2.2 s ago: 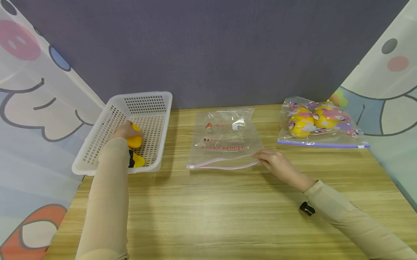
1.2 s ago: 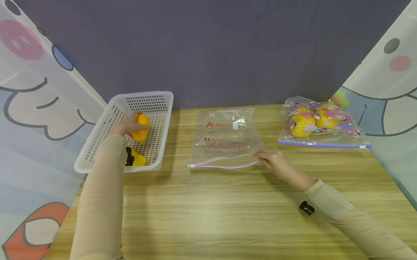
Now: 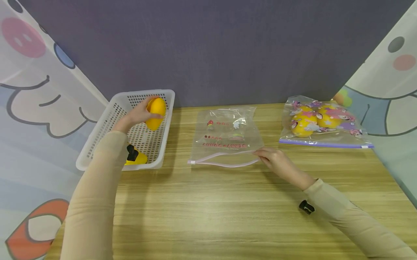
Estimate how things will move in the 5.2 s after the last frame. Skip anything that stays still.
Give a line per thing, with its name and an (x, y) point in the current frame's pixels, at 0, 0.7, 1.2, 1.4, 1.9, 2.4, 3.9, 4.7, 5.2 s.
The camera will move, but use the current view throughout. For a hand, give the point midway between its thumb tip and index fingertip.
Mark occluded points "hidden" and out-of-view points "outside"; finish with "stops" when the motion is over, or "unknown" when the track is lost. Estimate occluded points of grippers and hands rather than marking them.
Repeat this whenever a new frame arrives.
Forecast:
small orange-yellow mango: (155, 114) (173, 117) (186, 126) (191, 131) (207, 145) (216, 158) (225, 162) stops
left hand: (156, 105) (176, 109) (192, 120) (198, 126) (213, 143) (224, 159) (228, 165) (230, 164) (231, 167)

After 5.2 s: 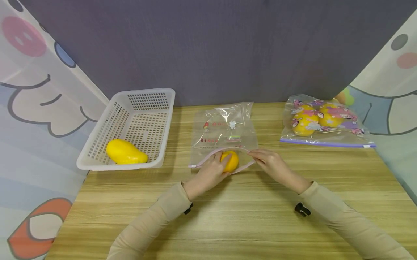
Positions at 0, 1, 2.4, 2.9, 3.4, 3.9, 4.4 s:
small orange-yellow mango: (227, 162) (227, 159) (227, 148) stops
left hand: (231, 166) (225, 162) (223, 153) (225, 153) (224, 164) (204, 158) (179, 150)

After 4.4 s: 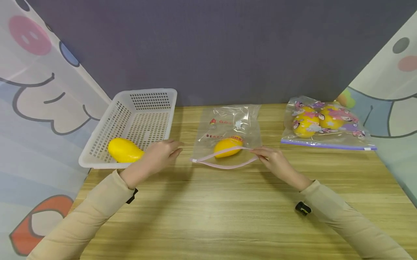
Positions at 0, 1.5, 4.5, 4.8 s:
large yellow mango: (126, 152) (130, 153) (134, 151) (138, 143)
left hand: (180, 149) (133, 154) (132, 151) (137, 143)

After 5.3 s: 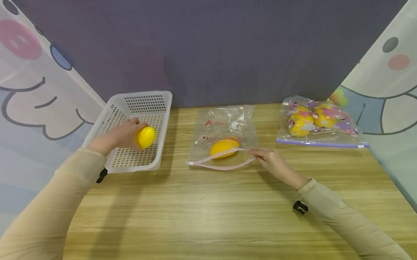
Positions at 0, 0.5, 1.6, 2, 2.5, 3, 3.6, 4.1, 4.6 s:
large yellow mango: (141, 137) (148, 128) (176, 146) (192, 157) (209, 169) (219, 173) (227, 171) (228, 168) (237, 163)
left hand: (140, 139) (147, 132) (176, 152) (191, 164) (208, 176) (220, 180) (231, 176) (231, 174) (228, 169)

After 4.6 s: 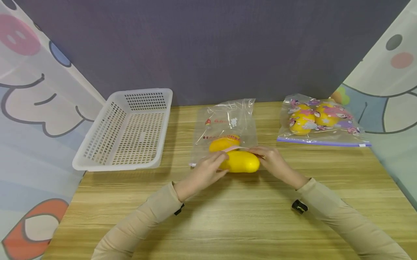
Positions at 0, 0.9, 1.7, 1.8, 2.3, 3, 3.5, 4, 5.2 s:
large yellow mango: (238, 162) (240, 180) (231, 164) (230, 162) (229, 159) (225, 164) (232, 161) (236, 149) (241, 138)
left hand: (230, 168) (233, 186) (225, 171) (225, 169) (227, 168) (217, 177) (228, 175) (231, 170) (239, 168)

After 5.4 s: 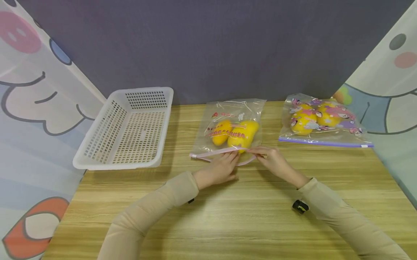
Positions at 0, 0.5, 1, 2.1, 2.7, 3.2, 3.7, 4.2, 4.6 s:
left hand: (240, 168) (237, 179) (221, 171) (195, 162) (195, 163) (198, 163) (199, 162) (201, 162) (202, 162)
right hand: (253, 155) (255, 155) (257, 154) (262, 151) (264, 150) (266, 149) (252, 150) (225, 154) (212, 160)

